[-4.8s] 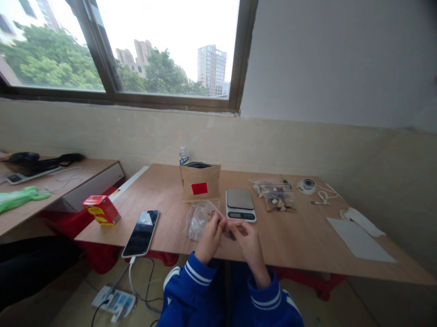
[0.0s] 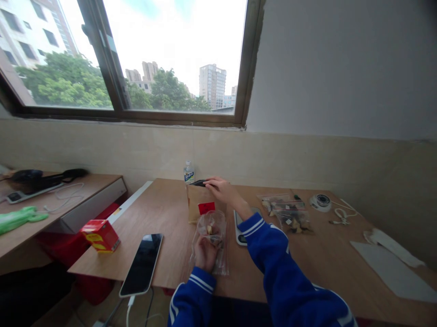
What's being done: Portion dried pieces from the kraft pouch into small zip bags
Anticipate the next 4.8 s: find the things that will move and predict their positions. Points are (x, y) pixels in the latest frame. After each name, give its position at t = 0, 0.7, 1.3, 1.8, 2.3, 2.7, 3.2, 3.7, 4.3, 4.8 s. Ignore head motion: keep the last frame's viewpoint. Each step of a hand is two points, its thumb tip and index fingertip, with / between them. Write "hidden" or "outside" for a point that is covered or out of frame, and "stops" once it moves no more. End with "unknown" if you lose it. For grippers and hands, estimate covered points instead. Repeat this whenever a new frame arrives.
small tan dried piece: hidden hidden hidden hidden (219, 222) (218, 180) hidden hidden hidden hidden
left hand: (209, 235)/(211, 225) (211, 241)/(211, 226) (220, 235)/(219, 226) (218, 235)/(216, 226) (213, 232)/(214, 224) stops
right hand: (208, 186)/(204, 187) (211, 238)/(208, 231) (220, 221)/(218, 219) (219, 235)/(217, 230) (223, 226)/(219, 220) (221, 182)/(219, 177) (208, 183)/(207, 181) (221, 200)/(214, 200) (217, 225)/(219, 227) (215, 237)/(211, 229)

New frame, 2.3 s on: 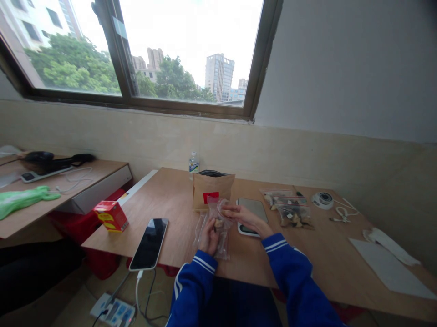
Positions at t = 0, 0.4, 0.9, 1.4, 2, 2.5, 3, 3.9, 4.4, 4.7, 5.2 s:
small tan dried piece: (223, 211) (224, 170) hidden hidden hidden hidden hidden hidden hidden hidden hidden
tan and dark dried pieces: hidden (216, 224) (215, 224) (217, 221) (218, 221) hidden hidden hidden hidden (223, 222) (226, 221)
left hand: (216, 220)/(217, 213) (213, 219)/(214, 215) (212, 220)/(214, 214) (213, 218)/(214, 213) (215, 219)/(215, 212) (214, 221)/(214, 214) (219, 223)/(214, 211) (217, 222)/(213, 211) (212, 218)/(213, 212) (214, 219)/(213, 209) (211, 219)/(208, 210)
right hand: (227, 214)/(222, 209) (227, 172)/(225, 168) (214, 173)/(213, 170) (225, 189)/(219, 189) (220, 213)/(222, 216) (218, 224)/(214, 217) (219, 219)/(216, 215) (223, 217)/(220, 214) (222, 217)/(220, 220) (217, 224)/(217, 225) (224, 226)/(219, 219)

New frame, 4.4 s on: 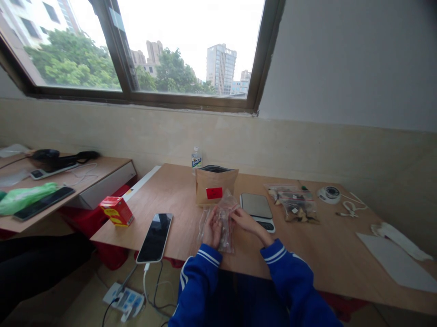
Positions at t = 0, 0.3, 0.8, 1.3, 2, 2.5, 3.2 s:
right hand: (226, 212)/(224, 215) (221, 220)/(221, 220) (229, 221)/(223, 214) (227, 216)/(221, 210) (221, 170)/(215, 170) (227, 172)/(223, 165) (216, 213)/(215, 207)

